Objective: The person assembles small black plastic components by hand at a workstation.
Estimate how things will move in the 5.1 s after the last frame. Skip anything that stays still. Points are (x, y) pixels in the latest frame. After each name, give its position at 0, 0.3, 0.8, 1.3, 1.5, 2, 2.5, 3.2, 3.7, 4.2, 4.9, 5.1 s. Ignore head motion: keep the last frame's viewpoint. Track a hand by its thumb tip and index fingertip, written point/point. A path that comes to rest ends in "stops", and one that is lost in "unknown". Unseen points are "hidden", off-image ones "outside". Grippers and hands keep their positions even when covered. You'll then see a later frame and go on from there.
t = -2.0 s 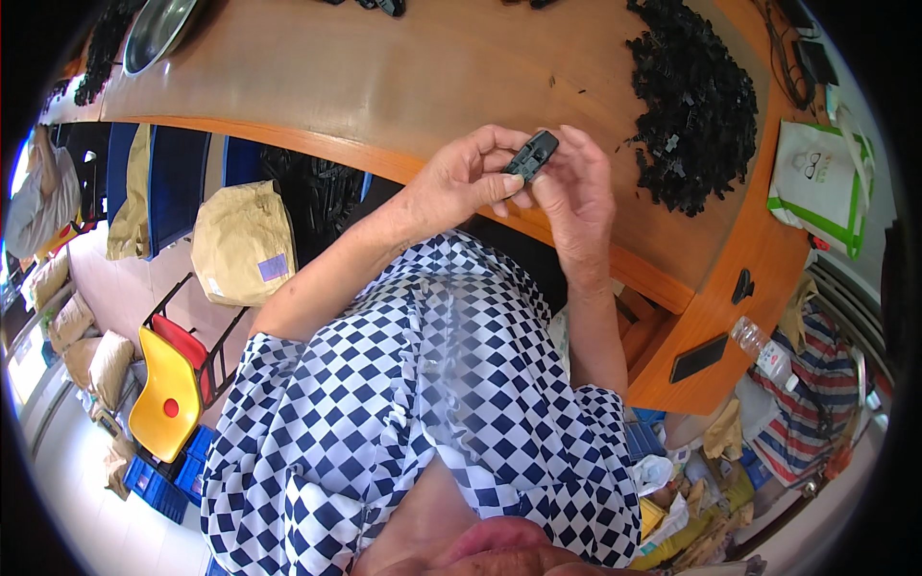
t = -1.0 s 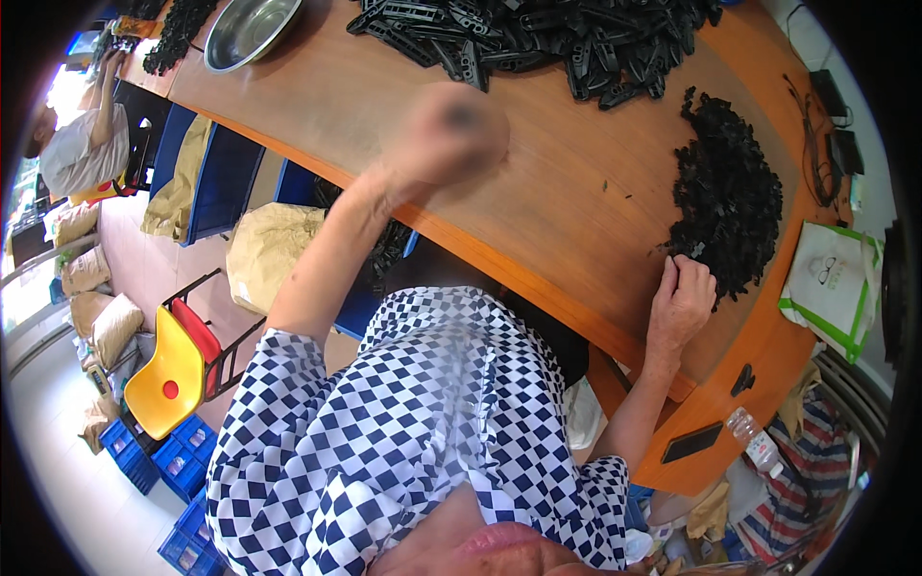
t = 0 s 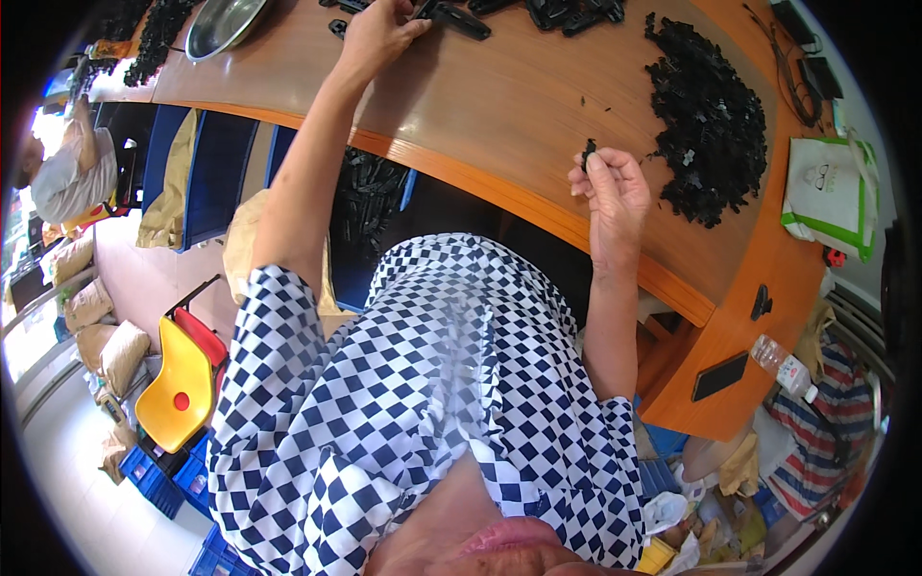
black oblong plastic housing: (442, 112) (448, 122) (481, 162) (486, 179) (484, 190) (512, 159) (474, 148) (380, 161) hidden hidden hidden hidden
black oblong plastic housing: (458, 20) (489, 63) (532, 106) (545, 122) (546, 128) (551, 132) (554, 149) (419, 159) hidden hidden hidden hidden
black oblong plastic housing: hidden (447, 37) (447, 37) (447, 37) (447, 37) (447, 37) (447, 37) (447, 37) (447, 37) (437, 28) (434, 93) (466, 116)
small black plastic insert: (589, 153) (564, 129) (563, 123) hidden hidden hidden hidden hidden hidden hidden hidden hidden
left hand: (422, 26)/(407, 17) (465, 61)/(488, 57) (522, 107)/(544, 103) (540, 130)/(551, 101) (543, 141)/(549, 109) (552, 163)/(552, 106) (433, 74)/(490, 86) (319, 127)/(388, 116) (317, 124)/(316, 114) (439, 34)/(419, 21) (433, 89)/(426, 88) (463, 111)/(457, 109)
right hand: (588, 157)/(588, 154) (568, 134)/(568, 129) (571, 127)/(568, 123) (560, 131)/(557, 130) (555, 134)/(559, 125) (550, 137)/(544, 117) (554, 142)/(556, 129) (404, 187)/(409, 145) (408, 217)/(409, 188) (664, 212)/(685, 205) (636, 165)/(650, 157) (644, 147)/(658, 143)

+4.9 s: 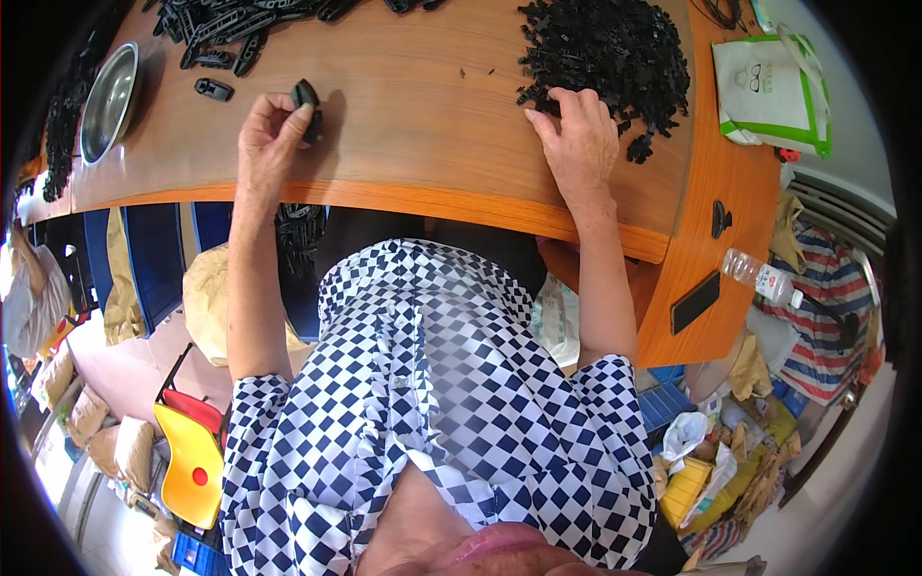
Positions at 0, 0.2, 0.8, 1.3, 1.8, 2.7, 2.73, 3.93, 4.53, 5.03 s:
black oblong plastic housing: (307, 111) (343, 123) (369, 143) (369, 147) (360, 139) (374, 129) (374, 129) hidden hidden (374, 184)
black oblong plastic housing: (213, 89) (213, 89) (213, 89) (213, 89) (213, 89) (213, 89) (213, 89) (215, 90) (218, 100) (403, 135)
small black plastic insert: hidden hidden hidden (516, 85) (454, 81) (388, 126) (386, 127) hidden hidden hidden
small black plastic insert: hidden hidden hidden hidden hidden hidden hidden hidden (515, 90) (506, 111)
left hand: (309, 106)/(303, 107) (342, 118)/(337, 117) (365, 136)/(365, 139) (366, 142)/(366, 144) (352, 132)/(363, 127) (372, 129)/(377, 109) (373, 129)/(378, 109) (208, 98)/(208, 73) (223, 111)/(211, 97) (404, 126)/(407, 118)
right hand: (543, 111)/(557, 99) (547, 90)/(562, 82) (562, 78)/(558, 74) (502, 84)/(503, 66) (463, 78)/(461, 71) (395, 127)/(394, 125) (394, 126)/(394, 125) (534, 123)/(544, 116) (519, 98)/(523, 86) (519, 124)/(517, 111)

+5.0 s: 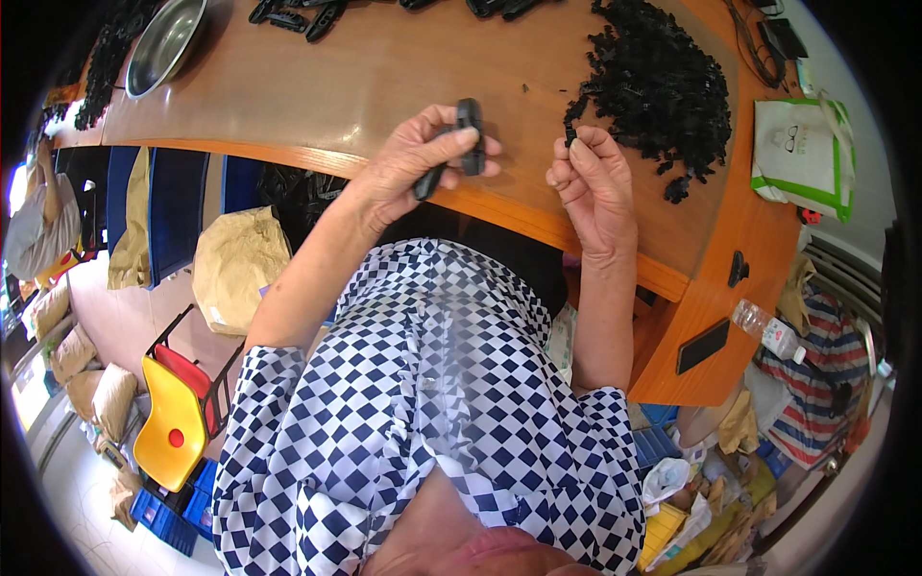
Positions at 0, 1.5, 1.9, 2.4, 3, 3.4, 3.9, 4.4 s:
black oblong plastic housing: (429, 180) (449, 160) (467, 169) (413, 180) stops
black oblong plastic housing: (470, 137) (486, 137) (503, 155) (469, 155) stops
black oblong plastic housing: hidden hidden hidden outside (429, 2) (518, 115) (528, 134) (519, 134)
small black plastic insert: hidden hidden hidden hidden (603, 120) (579, 131) (546, 133) hidden
left hand: (469, 129)/(470, 123) (493, 179)/(489, 115) (492, 193)/(510, 133) (459, 109)/(459, 79) outside (495, 90)/(519, 85) (519, 123)/(532, 98) (514, 128)/(527, 101)
right hand: (579, 149)/(579, 135) (486, 147)/(482, 118) (528, 164)/(538, 134) (590, 140)/(600, 139) (605, 131)/(610, 124) (585, 155)/(591, 143) (546, 156)/(552, 152) (531, 152)/(541, 144)

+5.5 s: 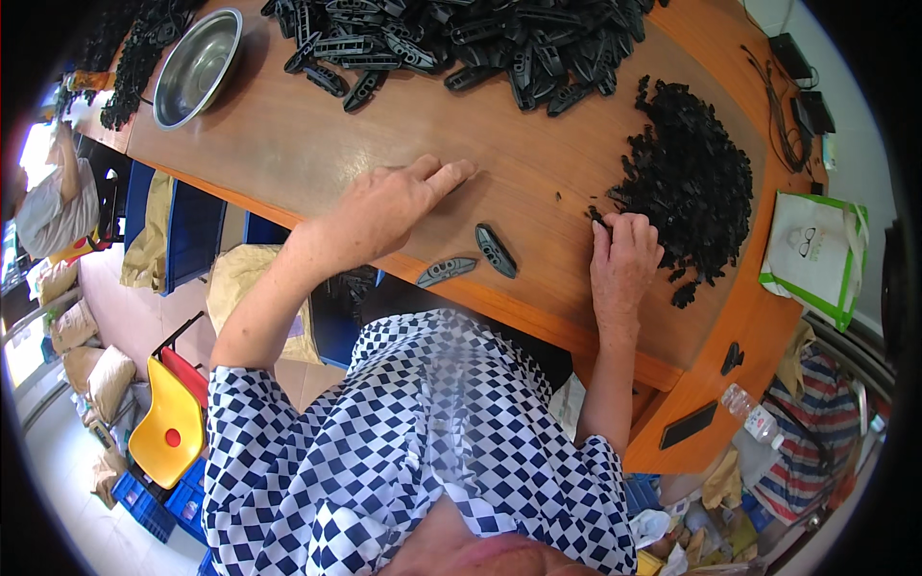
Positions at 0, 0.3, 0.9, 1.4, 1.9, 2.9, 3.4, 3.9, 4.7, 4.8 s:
black oblong plastic housing: (466, 190) (443, 178) stops
black oblong plastic housing: hidden hidden (508, 136) (533, 229) (545, 248) (563, 234) (526, 233) stops
black oblong plastic housing: hidden hidden hidden hidden hidden hidden hidden (480, 83) (571, 206) (572, 205)
small black plastic insert: (596, 217) (623, 223) (603, 232) (570, 232) hidden hidden hidden hidden hidden hidden
left hand: (419, 194)/(468, 152) (452, 61)/(466, 39) (485, 105)/(511, 101) (524, 206)/(549, 168) (539, 227)/(562, 190) (548, 265)/(571, 202) (512, 145)/(512, 124) (465, 94)/(473, 75) (563, 213)/(577, 183) (565, 215)/(579, 184)
right hand: (599, 230)/(612, 216) (628, 231)/(630, 221) (607, 246)/(607, 234) (573, 238)/(575, 231) (555, 236)/(555, 231) (540, 242)/(553, 209) (639, 226)/(641, 209) (655, 208)/(654, 204) (587, 229)/(591, 222) (591, 228)/(592, 221)

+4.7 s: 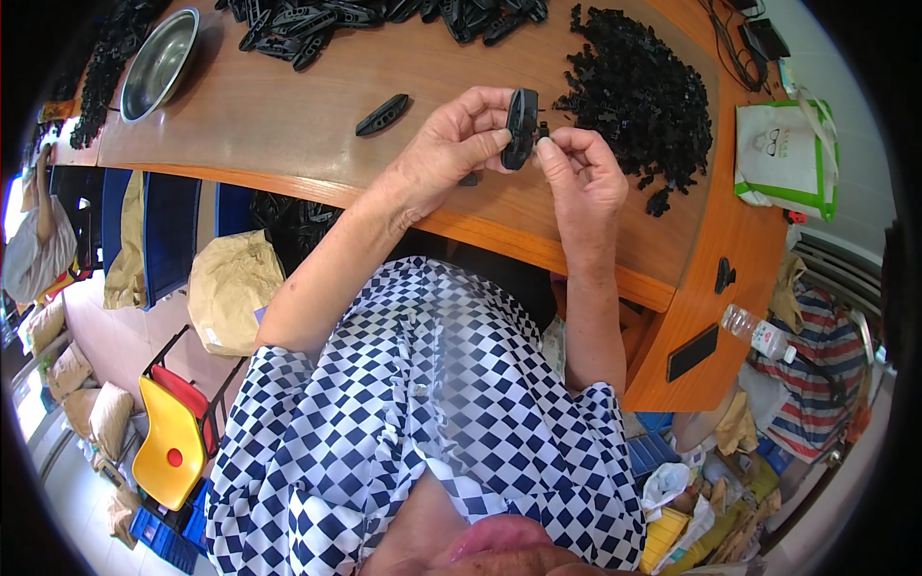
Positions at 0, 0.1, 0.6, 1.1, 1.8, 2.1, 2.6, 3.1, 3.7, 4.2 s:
black oblong plastic housing: (470, 179) (470, 179) (470, 179) (470, 179) (470, 179) (411, 163) hidden hidden hidden hidden
black oblong plastic housing: (519, 128) (520, 127) (519, 132) (519, 148) (355, 115) hidden hidden hidden hidden hidden
bunch of black plastic housings: hidden hidden hidden hidden hidden hidden hidden hidden outside (410, 31)
left hand: (511, 134)/(522, 106) (514, 136)/(524, 107) (517, 152)/(524, 111) (514, 176)/(519, 125) (357, 129)/(362, 89) (394, 159)/(401, 129) (267, 259)/(254, 245) (315, 62)/(299, 27) (496, 9)/outside (430, 65)/(446, 38)
right hand: (540, 147)/(543, 140) (543, 145)/(544, 138) (529, 146)/(534, 143) (526, 154)/(529, 131) (468, 216)/(470, 135) (426, 227)/(411, 180) (314, 264)/(285, 250) (570, 176)/(582, 160) (550, 122)/(550, 109) (558, 115)/(568, 106)

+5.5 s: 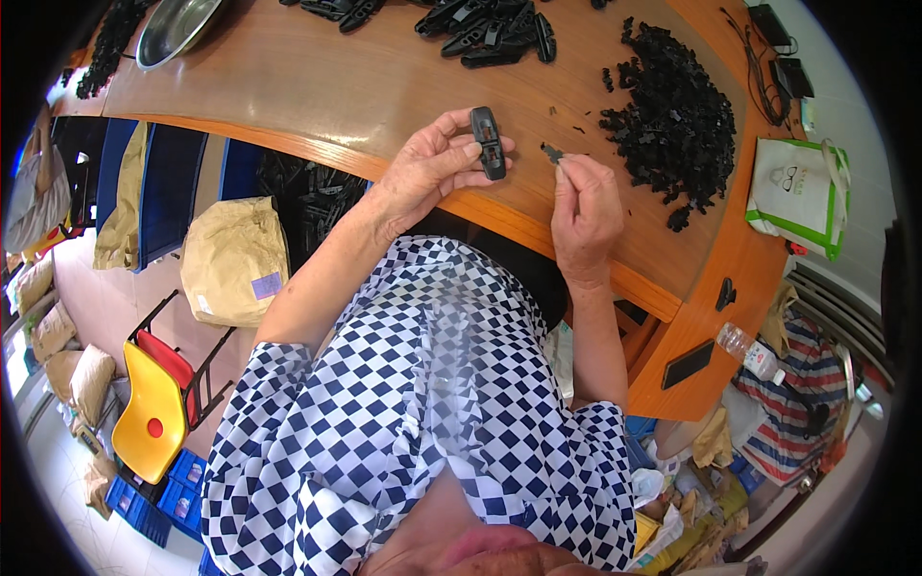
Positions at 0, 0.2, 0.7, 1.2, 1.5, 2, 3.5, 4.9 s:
black oblong plastic housing: (487, 143) (498, 149) (516, 166) (518, 163) (511, 170) (514, 175) hidden (525, 141)
black oblong plastic housing: hidden hidden hidden hidden hidden hidden (477, 43) (555, 132)
small black plastic insert: (552, 153) (544, 156) (538, 163) (522, 169) hidden hidden hidden hidden
small black plastic insert: hidden hidden hidden hidden hidden hidden (618, 85) (561, 157)
left hand: (477, 140)/(490, 118) (485, 142)/(503, 123) (508, 163)/(521, 134) (511, 169)/(523, 135) (502, 172)/(515, 138) (513, 199)/(525, 144) (509, 49)/(486, 40) (545, 163)/(557, 109)
right hand: (561, 171)/(567, 163) (550, 179)/(555, 170) (535, 185)/(543, 183) (523, 182)/(530, 183) (514, 187)/(524, 184) (518, 186)/(524, 161) (616, 97)/(624, 95) (576, 160)/(580, 153)

